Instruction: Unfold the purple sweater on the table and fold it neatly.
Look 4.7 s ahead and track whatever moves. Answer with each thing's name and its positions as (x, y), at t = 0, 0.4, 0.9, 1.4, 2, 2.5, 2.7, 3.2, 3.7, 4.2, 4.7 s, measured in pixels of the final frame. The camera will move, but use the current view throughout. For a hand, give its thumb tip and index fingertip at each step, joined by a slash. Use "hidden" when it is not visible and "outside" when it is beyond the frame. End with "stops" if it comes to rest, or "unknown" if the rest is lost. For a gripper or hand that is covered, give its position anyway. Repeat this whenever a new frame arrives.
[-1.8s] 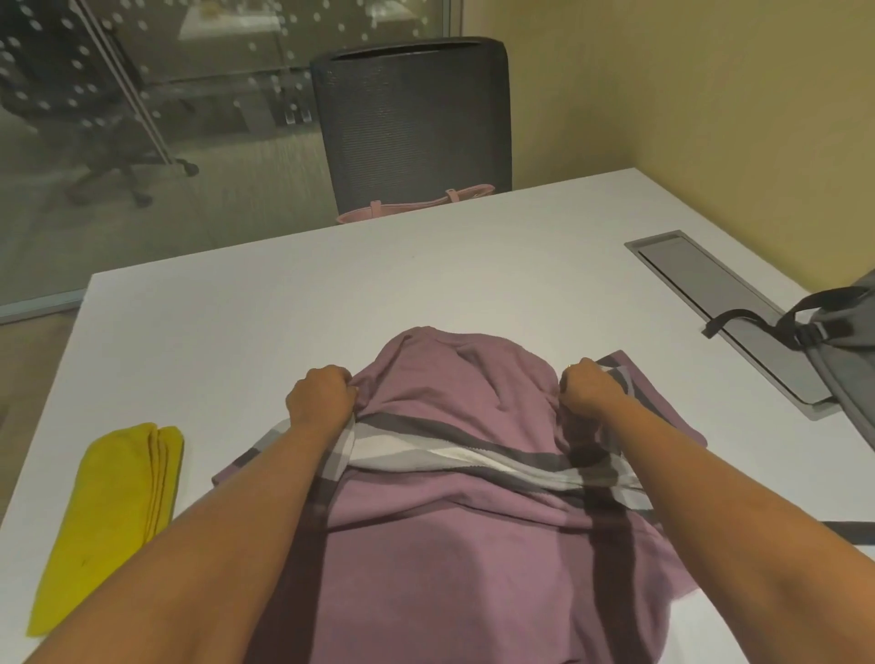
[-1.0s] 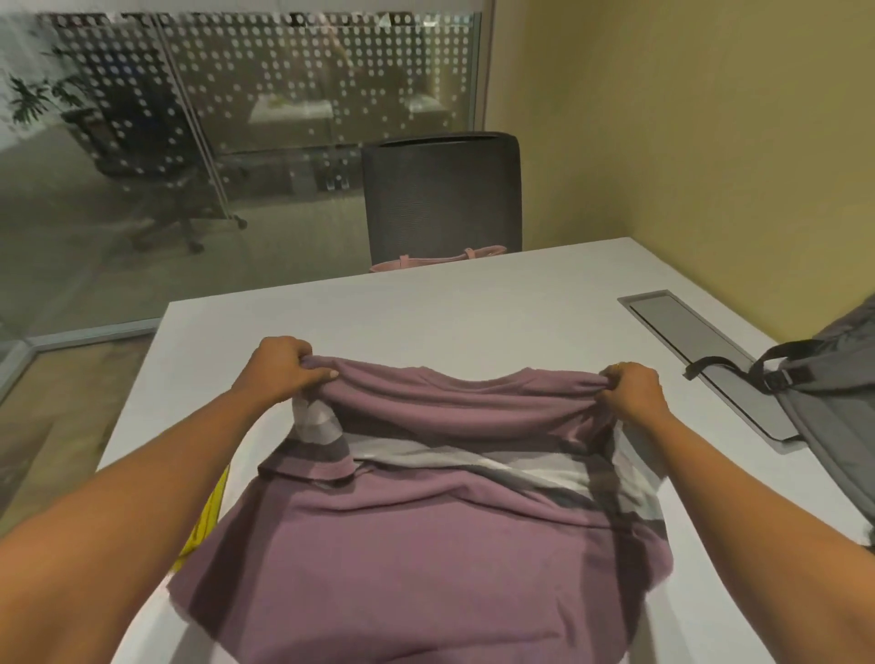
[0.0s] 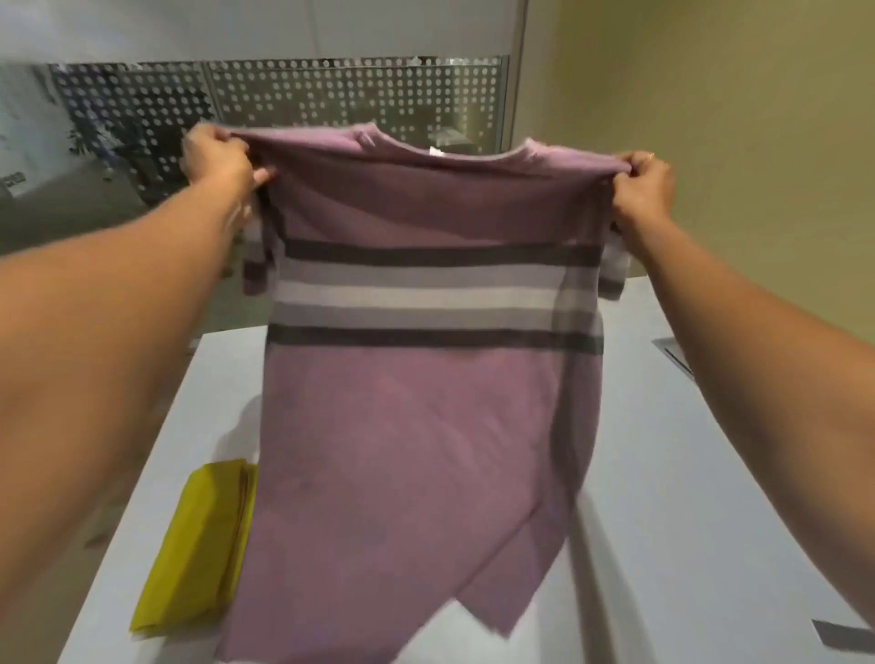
purple striped sweater: (427, 376) (399, 321) (436, 457) (458, 543) (458, 518) (454, 506) (451, 478) (467, 542) (462, 555) (472, 521) (482, 498)
left hand: (234, 154)/(236, 137) (190, 163)/(187, 137) (274, 536)/(285, 524) outside (321, 457)/(312, 472) (326, 419)/(326, 431) (307, 376)/(321, 372) (291, 538)/(297, 536) (344, 478)/(335, 475) (497, 438)/(498, 388) (478, 422)/(480, 425)
right hand: (617, 179)/(592, 168) (623, 193)/(617, 167) (606, 529)/(593, 516) (684, 644)/(677, 640) (543, 430)/(549, 418) (537, 415)/(545, 416) (560, 387)/(562, 385) (619, 481)/(614, 484) (561, 461)/(567, 455) (512, 382)/(501, 373) (542, 324)/(541, 310)

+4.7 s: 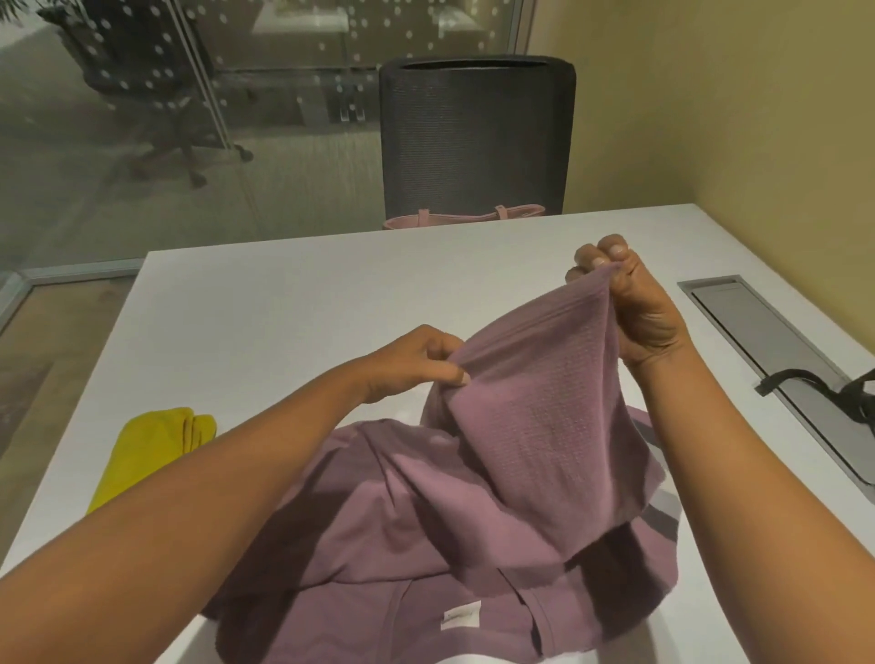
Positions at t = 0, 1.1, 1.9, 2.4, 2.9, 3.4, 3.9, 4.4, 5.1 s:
purple striped sweater: (472, 493) (415, 438) (411, 442) (408, 443) (408, 434) (412, 444) (420, 507) (423, 545) (421, 513)
left hand: (472, 389)/(474, 390) (232, 254)/(228, 248) (346, 361)/(342, 367) (356, 360)/(335, 366) (363, 352)/(349, 345) (383, 557)/(384, 521) outside/(405, 624) outside (353, 440)/(337, 407)
right hand: (576, 263)/(577, 243) (573, 239)/(565, 225) (448, 361)/(470, 348) (453, 344)/(464, 342) (440, 354)/(450, 338) (477, 509)/(479, 506) (522, 613)/(521, 600) (560, 660)/(585, 629) (468, 422)/(478, 391)

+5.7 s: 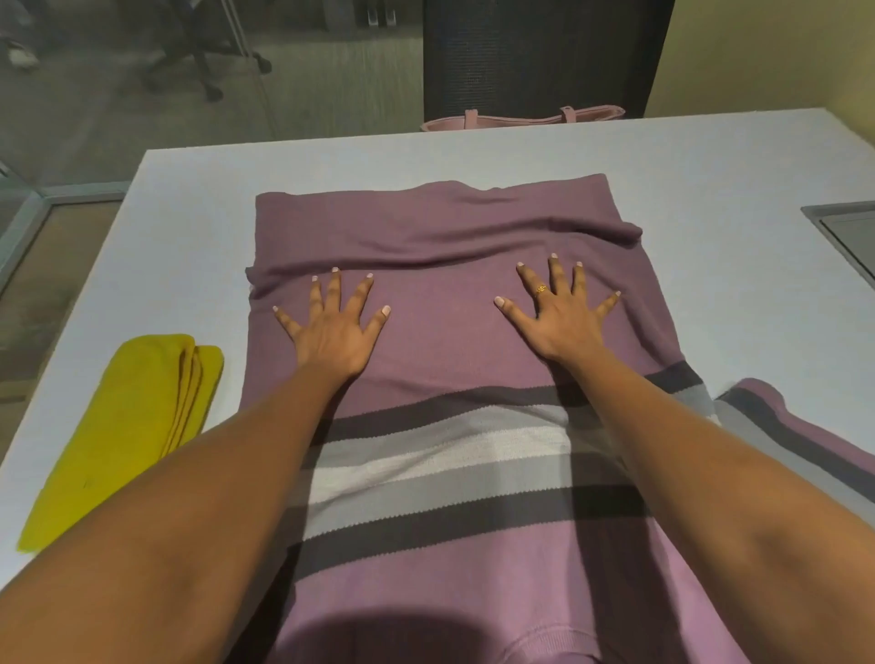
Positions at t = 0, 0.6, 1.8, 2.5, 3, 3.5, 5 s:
purple striped sweater: (458, 404) (460, 366) (475, 442) (484, 489) (482, 491) (482, 480) (476, 483)
left hand: (386, 307)/(366, 271) (389, 257)/(371, 229) (429, 614)/(391, 553) outside/(326, 604) outside/(436, 620) outside (625, 619)/(616, 608)
right hand: (500, 298)/(520, 262) (498, 252)/(520, 223) (622, 572)/(640, 489) (730, 621)/(732, 591) (874, 628)/outside outside outside/(734, 659)

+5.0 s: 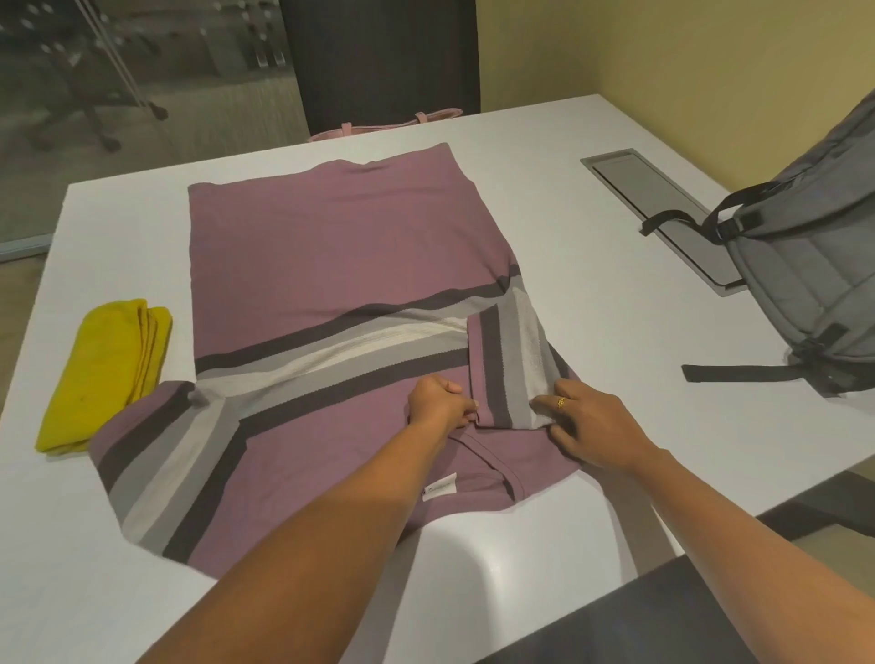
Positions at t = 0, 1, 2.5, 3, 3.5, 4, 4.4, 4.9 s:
purple striped sweater: (362, 342) (360, 343) (375, 334) (366, 316) (382, 301) (380, 290) (382, 291) (399, 290)
left hand: (470, 405)/(458, 392) (143, 478)/(95, 507) (330, 494)/(346, 484) (266, 367)/(276, 367) (201, 246)/(188, 246) (203, 195)/(202, 203) (198, 187)/(204, 193) (271, 166)/(263, 172)
right hand: (548, 426)/(533, 409) (333, 438)/(330, 429) (354, 418)/(368, 413) (326, 342)/(340, 353) (215, 302)/(244, 300) (196, 274)/(223, 262) (212, 268)/(213, 251) (273, 250)/(285, 242)

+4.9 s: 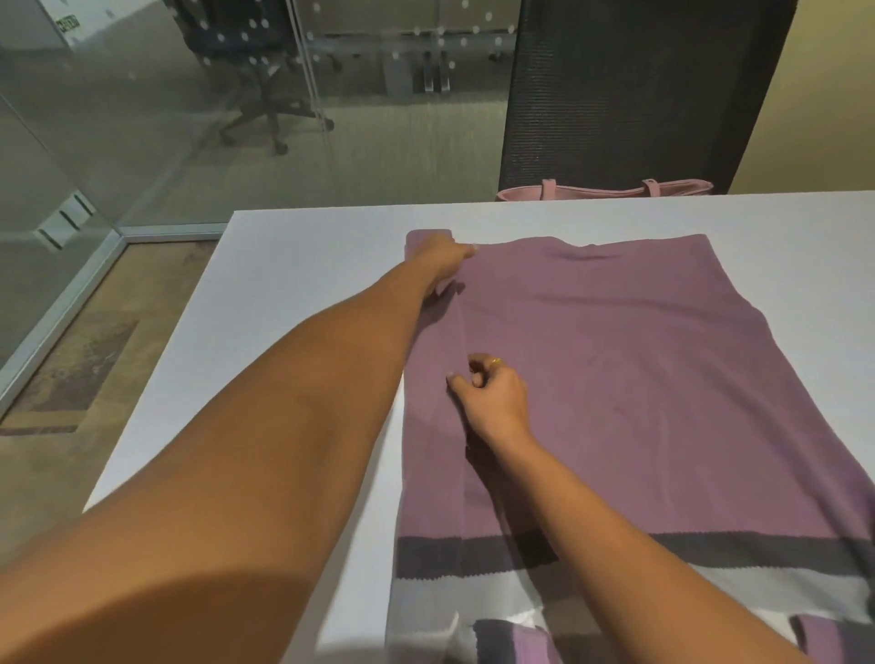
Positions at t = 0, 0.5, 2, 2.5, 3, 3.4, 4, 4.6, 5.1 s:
purple striped sweater: (629, 479) (644, 524) (638, 545) (600, 464) (615, 462) (612, 461) (618, 485) (598, 496) (667, 600)
left hand: (472, 243)/(454, 243) (454, 408)/(452, 382) (645, 501)/(625, 451) (644, 323)/(631, 326) (699, 281)/(692, 260) (671, 255)/(674, 253) (647, 262)/(644, 225) (656, 318)/(653, 291) (659, 621)/(651, 580)
right hand: (452, 369)/(466, 353) (445, 471)/(468, 457) (715, 397)/(721, 402) (747, 345)/(767, 350) (699, 328)/(701, 349) (734, 359)/(745, 334) (759, 434)/(752, 395) (734, 440)/(715, 431) (837, 645)/(832, 635)

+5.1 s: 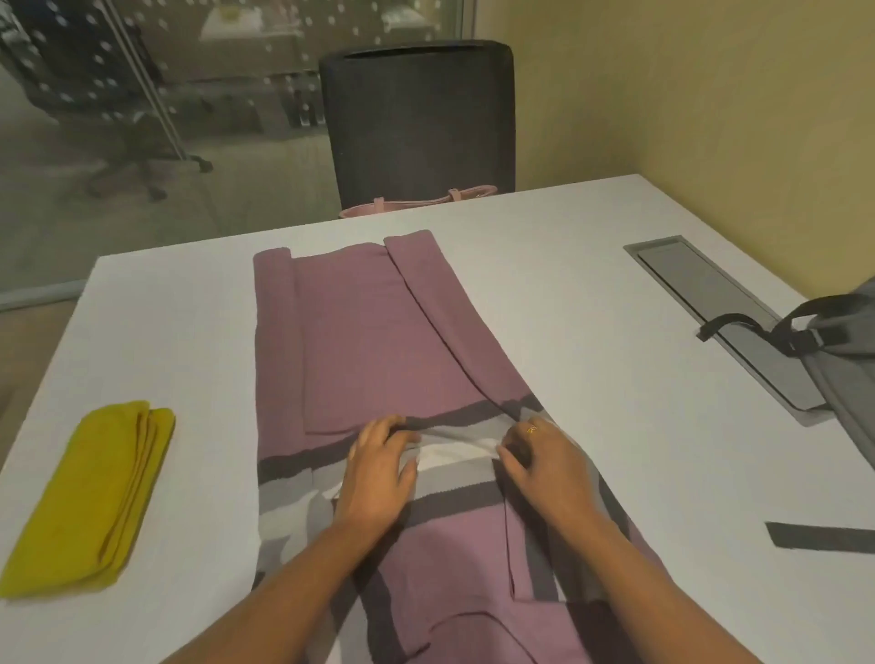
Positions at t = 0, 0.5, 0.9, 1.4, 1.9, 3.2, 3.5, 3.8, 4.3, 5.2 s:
purple striped sweater: (417, 445) (406, 475) (399, 482) (398, 489) (404, 491) (365, 633) (372, 527) (363, 472) (368, 401) (375, 410)
left hand: (411, 457)/(416, 441) outside/(378, 587) (368, 646)/(372, 591) outside/(383, 608) outside/(350, 654) outside (237, 489)/(246, 491) (235, 386)/(241, 396) (263, 284)/(273, 296) (285, 382)/(252, 359)
right hand: (498, 439)/(504, 438) (532, 561)/(533, 532) (503, 596)/(495, 545) (483, 606)/(494, 552) outside/(506, 590) (570, 655)/(544, 634) (481, 438)/(473, 416) (450, 344)/(448, 336) (438, 264)/(427, 266) (438, 336)/(450, 316)

